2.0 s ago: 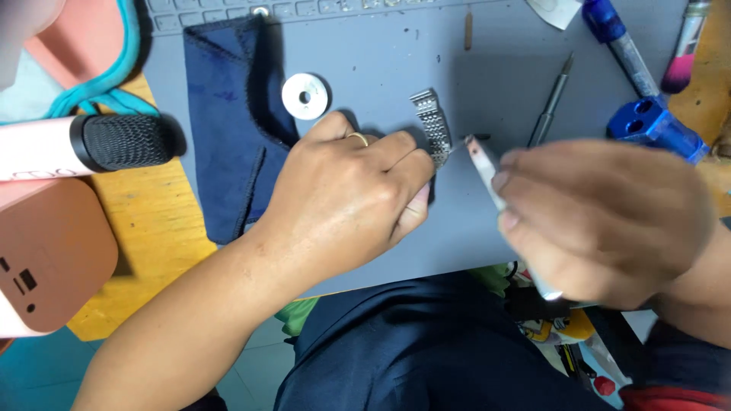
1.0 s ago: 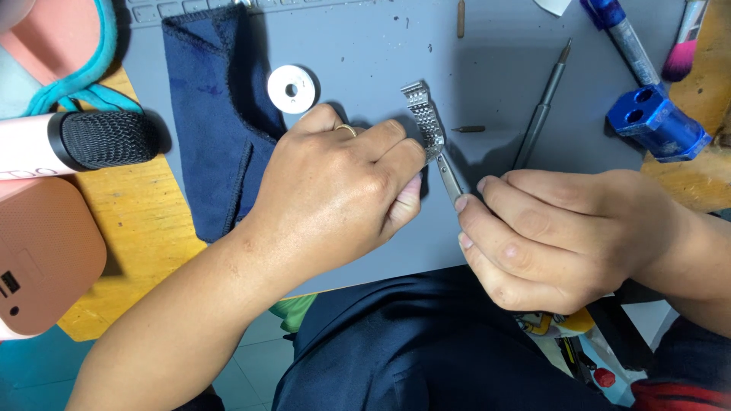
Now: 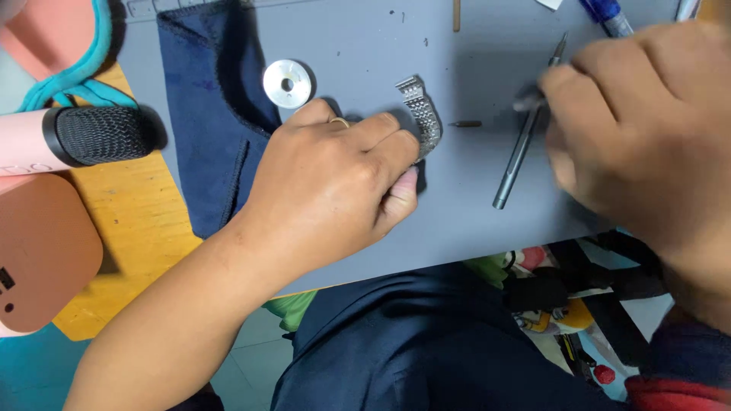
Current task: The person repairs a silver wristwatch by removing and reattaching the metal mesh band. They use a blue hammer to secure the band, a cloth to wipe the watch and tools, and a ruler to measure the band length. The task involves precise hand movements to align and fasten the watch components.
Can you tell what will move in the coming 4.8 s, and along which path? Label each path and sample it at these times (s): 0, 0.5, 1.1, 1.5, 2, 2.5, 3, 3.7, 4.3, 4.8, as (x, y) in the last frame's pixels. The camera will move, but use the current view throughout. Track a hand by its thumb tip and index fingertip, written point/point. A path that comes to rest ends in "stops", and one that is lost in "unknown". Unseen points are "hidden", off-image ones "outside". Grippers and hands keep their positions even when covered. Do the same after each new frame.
silver wristwatch with metal band: (428, 134) (420, 143) (393, 186) (390, 185) (386, 187) (379, 183) (378, 181) (386, 176) stops
metal tweezers: (537, 100) (537, 62) stops
left hand: (398, 164)/(390, 160) (395, 164)/(396, 148) (398, 193)/(388, 183) (414, 197)/(407, 186) (409, 207)/(406, 189) (402, 209)/(395, 194) (400, 208)/(397, 191) (417, 210)/(396, 141) (419, 208)/(401, 126) (421, 206)/(406, 139)
right hand: (578, 92)/(556, 71) (433, 160)/(437, 129) (437, 186)/(439, 168) (441, 182)/(437, 165) (433, 184)/(432, 166) (427, 186)/(425, 174) (426, 182)/(425, 170) (445, 179)/(440, 164) (445, 174)/(441, 158) (445, 172)/(437, 154)

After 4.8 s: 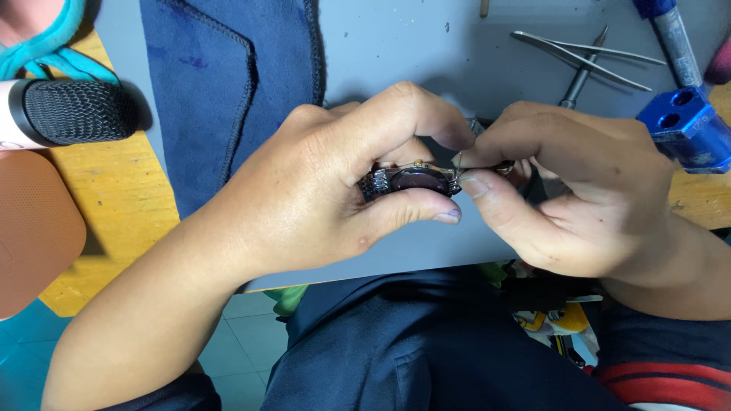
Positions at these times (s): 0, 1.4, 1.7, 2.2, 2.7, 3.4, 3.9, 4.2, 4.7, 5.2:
silver wristwatch with metal band: (419, 179) (432, 170) (431, 174) (436, 183) (438, 197) (442, 208) (443, 209) (444, 207) (435, 134) (435, 145)
blue plastic sharpener block: (685, 130) (685, 130) (685, 130) (685, 130) (685, 130) (685, 130) (685, 130) (685, 130) (685, 130) (617, 134)
left hand: (459, 219)/(451, 146) (451, 200)/(477, 146) (449, 205)/(465, 153) (455, 205)/(472, 168) (459, 224)/(477, 159) (465, 244)/(467, 201) (466, 243)/(465, 202) (465, 240)/(463, 199) (400, 154)/(407, 141) (398, 155)/(397, 153)
right hand: (479, 178)/(475, 159) (473, 203)/(484, 155) (466, 207)/(487, 168) (471, 204)/(503, 170) (478, 207)/(510, 171) (474, 203)/(503, 198) (474, 203)/(504, 194) (475, 201)/(502, 197) (650, 125)/outside (613, 159)/(665, 102)

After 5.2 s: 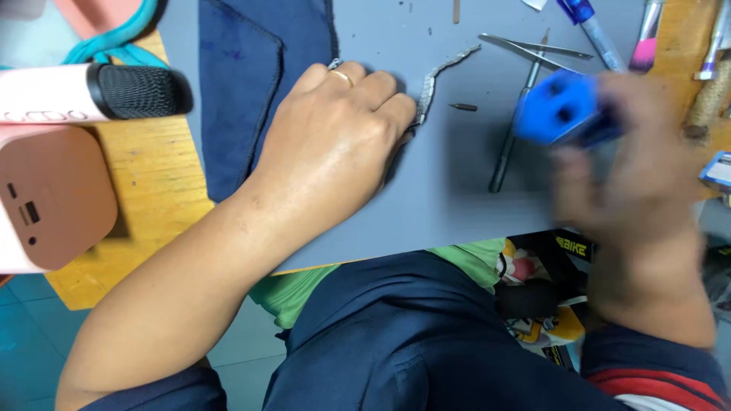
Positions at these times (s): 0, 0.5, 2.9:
silver wristwatch with metal band: (421, 112) (420, 112) (482, 68)
blue plastic sharpener block: (568, 110) (510, 136) (522, 128)
left hand: (392, 121)/(392, 121) (390, 119)/(394, 110) (462, 82)/(476, 52)
right hand: (569, 133)/(598, 79) (504, 164)/(547, 112) (502, 164)/(542, 96)

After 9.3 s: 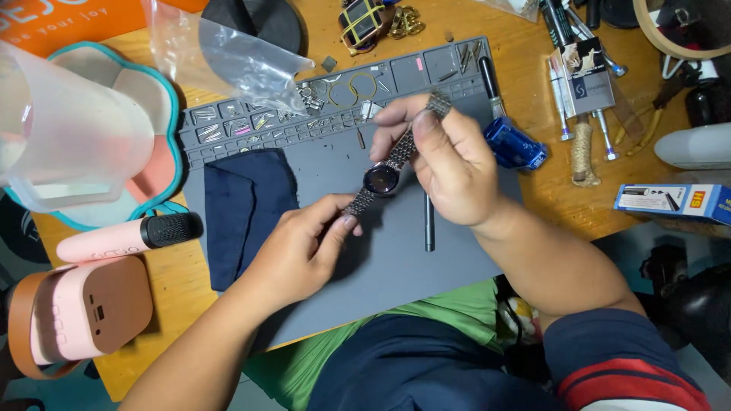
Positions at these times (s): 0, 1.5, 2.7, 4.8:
silver wristwatch with metal band: (382, 179) (281, 194) (343, 197) (314, 181)
left hand: (347, 223)/(362, 203) (204, 134)/(201, 108) (274, 231)/(273, 214) (257, 158)/(239, 143)
right hand: (420, 120)/(379, 120) (344, 255)/(350, 262) (421, 168)/(436, 178) (477, 164)/(477, 145)

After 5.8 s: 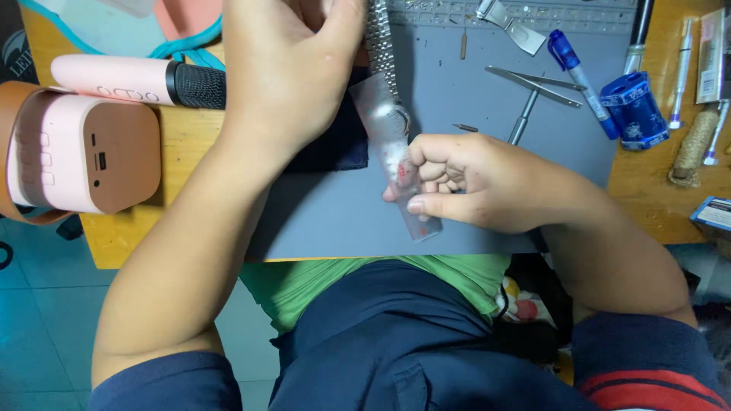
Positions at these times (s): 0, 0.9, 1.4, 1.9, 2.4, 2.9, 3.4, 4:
clear plastic ruler: (395, 158) (436, 95) (446, 102) (407, 247) (422, 114) (424, 111) stops
left hand: outside/(358, 12) (365, 22)/(357, 33) unknown
right hand: (424, 209)/(408, 194) (420, 161)/(421, 121) (429, 170)/(416, 157) (440, 251)/(437, 250) (428, 172)/(426, 138) (430, 157)/(434, 112) (427, 153)/(433, 96) (426, 154)/(431, 86)

